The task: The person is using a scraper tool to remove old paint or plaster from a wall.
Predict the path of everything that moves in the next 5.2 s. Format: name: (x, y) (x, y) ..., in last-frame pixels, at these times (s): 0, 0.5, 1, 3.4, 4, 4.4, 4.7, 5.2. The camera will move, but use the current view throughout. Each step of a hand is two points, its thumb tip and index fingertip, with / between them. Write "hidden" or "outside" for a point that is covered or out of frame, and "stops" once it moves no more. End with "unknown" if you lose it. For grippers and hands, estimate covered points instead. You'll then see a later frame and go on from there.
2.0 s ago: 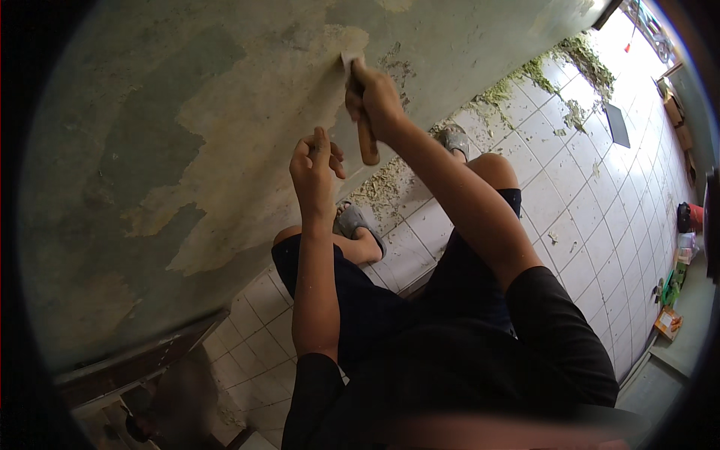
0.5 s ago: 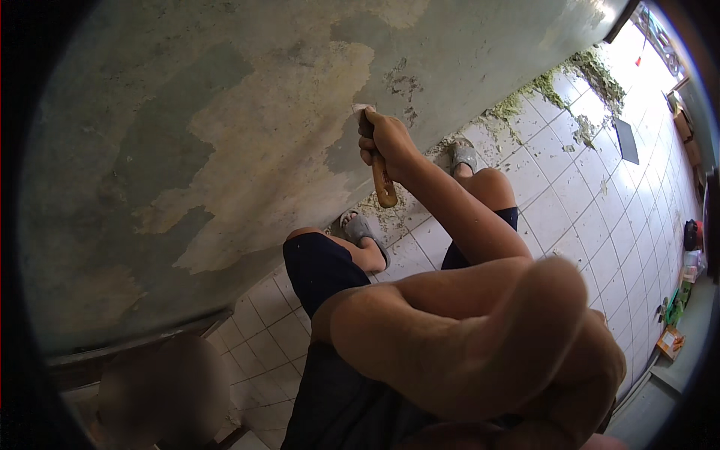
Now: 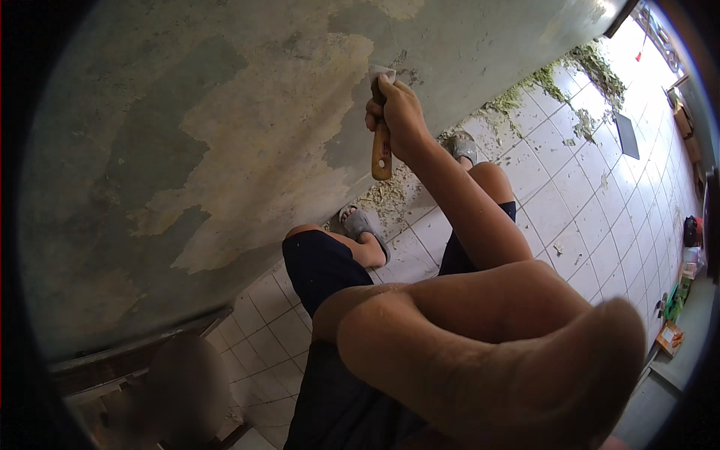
wooden-handled metal scraper: (382, 124) (387, 97) (380, 102) (377, 100) (381, 96) (388, 84) (384, 92) (382, 89)
left hand: (346, 192)/(494, 338) (326, 139)/(469, 260) (357, 130)/(364, 139) (360, 109)/(368, 135) (360, 100)/(369, 129) (368, 91)/(372, 122) (364, 99)/(375, 128) (358, 95)/(372, 125)
right hand: (379, 75)/(372, 90) (385, 55)/(375, 70) (381, 54)/(376, 69) (376, 56)/(372, 71) (376, 54)/(371, 73) (385, 42)/(379, 59) (380, 48)/(375, 67) (379, 44)/(373, 64)

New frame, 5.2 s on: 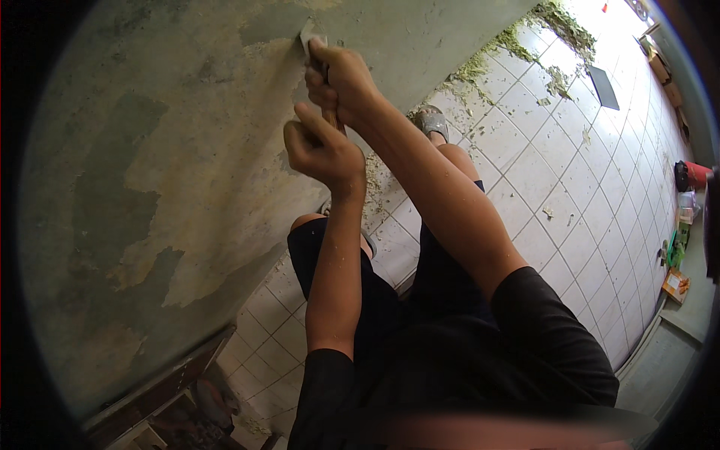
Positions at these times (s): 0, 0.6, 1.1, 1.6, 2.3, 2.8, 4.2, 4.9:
wooden-handled metal scraper: (325, 87) (328, 72) (323, 92) (323, 60) (321, 65) (320, 89) (314, 64) (316, 75)
left hand: (298, 100)/(321, 127) (304, 91)/(317, 118) (298, 105)/(324, 131) (293, 88)/(313, 116) (287, 90)/(313, 114) (292, 104)/(319, 128) (276, 93)/(303, 114) (284, 108)/(314, 124)
right hand: (315, 38)/(312, 61) (321, 29)/(318, 51) (311, 43)/(310, 66) (317, 20)/(311, 44) (311, 23)/(308, 45) (305, 37)/(302, 62) (300, 22)/(295, 49) (298, 32)/(296, 60)

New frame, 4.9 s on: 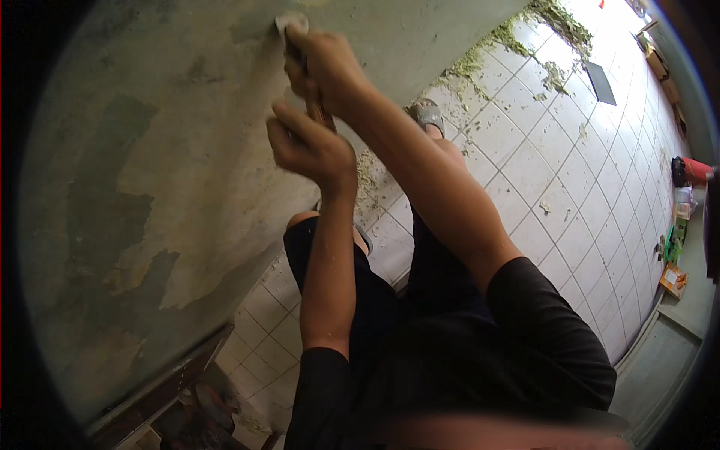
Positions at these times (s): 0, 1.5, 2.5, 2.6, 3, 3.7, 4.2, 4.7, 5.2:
wooden-handled metal scraper: (308, 74) (302, 99) (296, 68) (299, 75) (292, 86) (291, 85) (289, 71) (285, 94) (288, 79)
left hand: (277, 108)/(308, 124) (272, 123)/(306, 134) (266, 110)/(297, 123) (267, 112)/(299, 125) (261, 114)/(297, 125) (262, 124)/(296, 131) (257, 119)/(293, 126) (249, 127)/(285, 133) (254, 126)/(294, 133)
right hand: (290, 31)/(289, 59) (281, 44)/(281, 69) (283, 18)/(279, 46) (282, 24)/(279, 53) (275, 29)/(277, 58) (273, 34)/(273, 63) (271, 26)/(270, 56) (263, 38)/(262, 64) (265, 34)/(268, 62)

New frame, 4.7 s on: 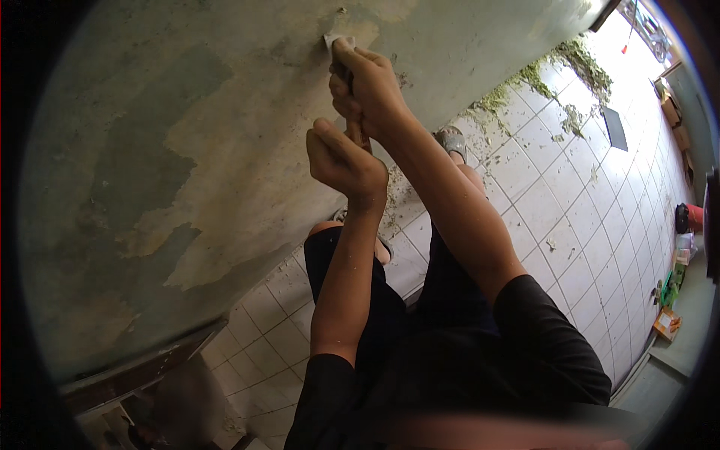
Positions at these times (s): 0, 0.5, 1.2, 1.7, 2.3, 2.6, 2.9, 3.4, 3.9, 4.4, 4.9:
wooden-handled metal scraper: (350, 93) (356, 81) (341, 90) (343, 85) (348, 78) (351, 65) (350, 68) (350, 80) (351, 78) (357, 80) (359, 85)
left hand: (311, 116)/(341, 130) (318, 116)/(351, 132) (305, 127)/(337, 140) (302, 114)/(337, 129) (308, 107)/(340, 123) (310, 105)/(341, 120) (312, 108)/(341, 124) (317, 110)/(346, 127) (318, 109)/(345, 128) (325, 110)/(348, 132) (331, 107)/(353, 130)
right hand: (338, 37)/(333, 61) (342, 33)/(338, 60) (327, 38)/(326, 69) (331, 23)/(329, 53) (334, 18)/(330, 47) (340, 15)/(335, 49) (338, 15)/(332, 44) (339, 24)/(332, 51) (340, 18)/(333, 45) (343, 25)/(336, 50) (347, 24)/(338, 51)

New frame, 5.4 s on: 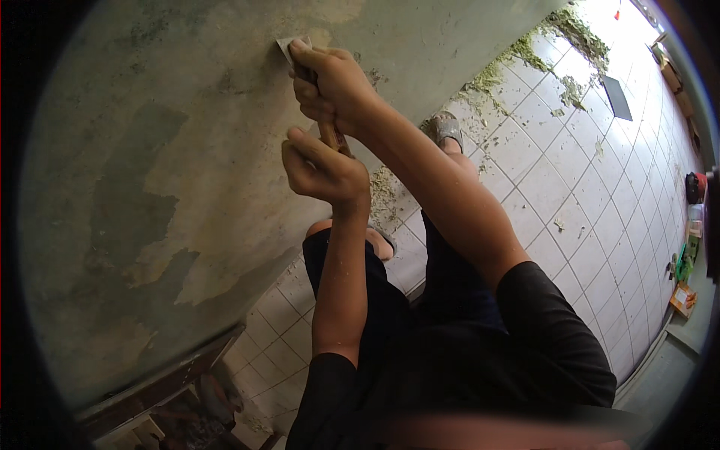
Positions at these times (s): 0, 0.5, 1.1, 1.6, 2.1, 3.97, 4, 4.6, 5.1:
wooden-handled metal scraper: (318, 96) (321, 86) (319, 67) (323, 69) (326, 80) (330, 88) (328, 83) (336, 83) (331, 68)
left hand: (289, 125)/(318, 139) (288, 111)/(317, 128) (290, 113)/(318, 132) (296, 115)/(322, 133) (299, 109)/(326, 128) (305, 111)/(326, 133) (305, 111)/(326, 134) (316, 105)/(334, 131) (312, 88)/(326, 115)
right hand: (293, 37)/(291, 66) (299, 27)/(297, 52) (302, 25)/(296, 54) (305, 24)/(305, 51) (311, 22)/(307, 52) (319, 25)/(311, 55) (319, 27)/(311, 56) (325, 27)/(319, 55) (330, 19)/(323, 40)

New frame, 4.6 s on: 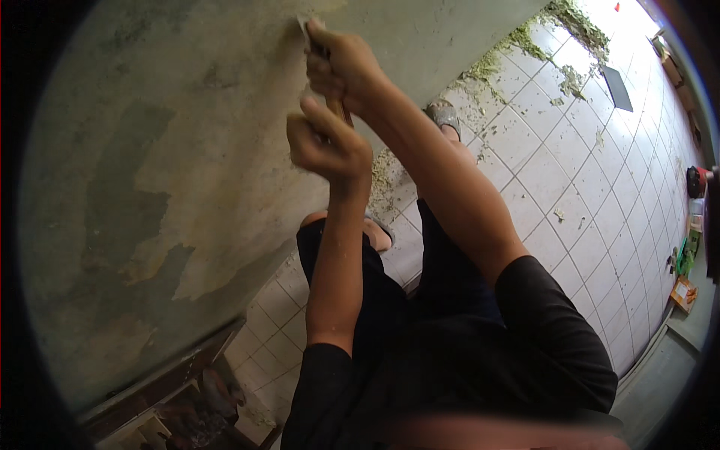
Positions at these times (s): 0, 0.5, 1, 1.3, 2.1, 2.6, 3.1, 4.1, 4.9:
wooden-handled metal scraper: (326, 73) (322, 58) (360, 86) (339, 90) (340, 82) (339, 68) (343, 67) (345, 67) (355, 61)
left hand: (307, 95)/(326, 121) (302, 78)/(318, 105) (360, 100)/(352, 121) (363, 109)/(354, 134) (356, 98)/(353, 125) (353, 93)/(351, 122) (360, 84)/(355, 112) (362, 80)/(357, 110) (375, 74)/(369, 103)
right hand: (315, 17)/(310, 46) (321, 10)/(314, 31) (365, 32)/(357, 49) (338, 36)/(326, 56) (341, 26)/(330, 53) (337, 16)/(329, 42) (341, 16)/(333, 40) (350, 8)/(340, 33) (356, 8)/(349, 30)

